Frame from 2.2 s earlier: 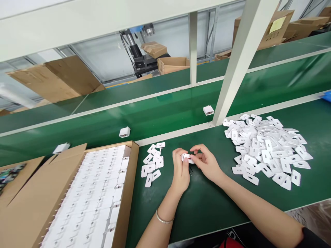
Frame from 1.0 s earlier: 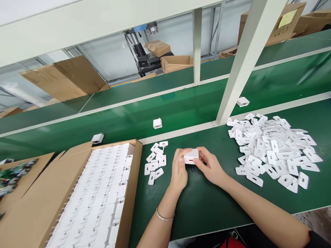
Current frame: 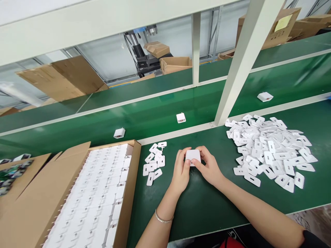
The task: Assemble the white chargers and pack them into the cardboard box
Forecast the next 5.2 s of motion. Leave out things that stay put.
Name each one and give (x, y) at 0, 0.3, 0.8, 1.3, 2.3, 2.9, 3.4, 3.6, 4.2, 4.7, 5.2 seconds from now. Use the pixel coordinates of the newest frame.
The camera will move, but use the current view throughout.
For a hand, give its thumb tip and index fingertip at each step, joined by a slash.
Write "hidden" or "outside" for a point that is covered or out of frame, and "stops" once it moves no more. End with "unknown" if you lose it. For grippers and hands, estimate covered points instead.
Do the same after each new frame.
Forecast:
white charger: (119, 133) (119, 133) (119, 133) (119, 133) (119, 133) (119, 133) (225, 111) (219, 120) (186, 158) (183, 155) (186, 158)
white slotted cover plate: hidden hidden hidden hidden hidden (193, 152) (193, 148) (193, 148) (197, 144) (196, 146) (189, 155)
right hand: (191, 158)/(194, 155) (193, 157)/(192, 156) (189, 163)/(187, 148) (188, 165)/(182, 151) (207, 146)/(209, 138) (195, 155)/(193, 150) (198, 151)/(196, 150) (198, 148)/(196, 147) (201, 142)/(197, 145) (200, 147)/(198, 144) (194, 154)/(190, 154)

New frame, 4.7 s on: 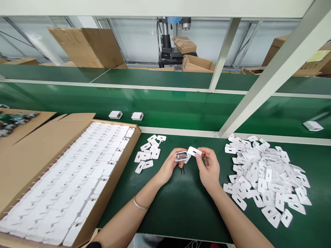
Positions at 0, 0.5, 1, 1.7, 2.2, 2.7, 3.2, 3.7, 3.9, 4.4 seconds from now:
white charger: (182, 156) (184, 161) (184, 161) (183, 158) (182, 158) (183, 159) (182, 159) (183, 161) (184, 162) (184, 164)
white slotted cover plate: (194, 152) (185, 158) (184, 161) (184, 157) (183, 157) (184, 158) (183, 158) (184, 161) (185, 162) (185, 166)
left hand: (176, 152)/(186, 152) (182, 159)/(190, 155) (180, 156)/(189, 155) (177, 153)/(186, 152) (177, 153)/(186, 152) (178, 153)/(187, 153) (177, 153)/(186, 153) (181, 159)/(188, 153) (183, 159)/(190, 155) (183, 163)/(190, 157)
right hand: (197, 154)/(197, 150) (190, 159)/(186, 157) (188, 156)/(185, 155) (179, 163)/(185, 154) (184, 160)/(185, 153) (177, 167)/(185, 153) (195, 155)/(192, 149) (190, 157)/(187, 154) (190, 156)/(184, 157) (188, 159)/(184, 156)

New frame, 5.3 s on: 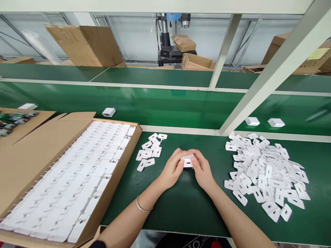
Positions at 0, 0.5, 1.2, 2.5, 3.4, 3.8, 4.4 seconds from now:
white charger: (187, 161) (186, 154) (177, 142) (182, 140) stops
cardboard box of chargers: (72, 179) (72, 179) (72, 179) (101, 167) (98, 171) (95, 178) (95, 164)
left hand: (184, 159)/(193, 155) (184, 156)/(190, 149) (174, 146)/(177, 140) outside outside outside outside
right hand: (191, 155)/(186, 155) (188, 156)/(190, 147) (195, 152)/(190, 145) (198, 151)/(195, 148) (130, 120)/(135, 120) (146, 143)/(144, 134) (138, 135)/(138, 126)

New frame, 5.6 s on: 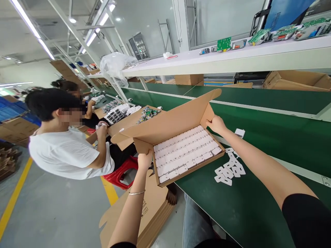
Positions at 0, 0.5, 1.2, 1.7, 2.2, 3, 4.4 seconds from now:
cardboard box of chargers: (184, 153) (183, 155) (184, 153) (187, 155) (187, 159) (185, 160) (185, 161)
right hand: (207, 121)/(206, 119) (207, 125)/(207, 126) (206, 129)/(207, 132) (206, 130)/(203, 122) (217, 142)/(216, 137) (205, 138)/(211, 132) (208, 130)/(210, 139)

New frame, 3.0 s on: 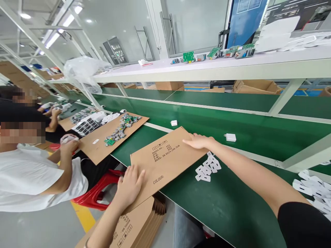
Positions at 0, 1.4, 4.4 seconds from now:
left hand: (140, 170)/(137, 165) (139, 167)/(146, 170) (131, 169)/(142, 173)
right hand: (183, 138)/(189, 133) (187, 130)/(190, 138) (182, 132)/(185, 141)

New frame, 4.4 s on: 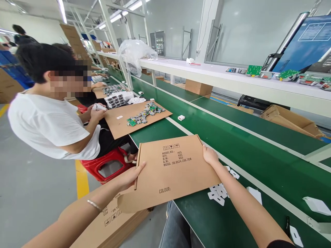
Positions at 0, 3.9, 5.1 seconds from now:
cardboard box of chargers: (173, 171) (170, 137) (174, 126)
left hand: (146, 162)/(152, 169) (140, 122)/(144, 130) (134, 109)/(145, 121)
right hand: (204, 143)/(202, 152) (211, 115)/(203, 125) (214, 114)/(209, 123)

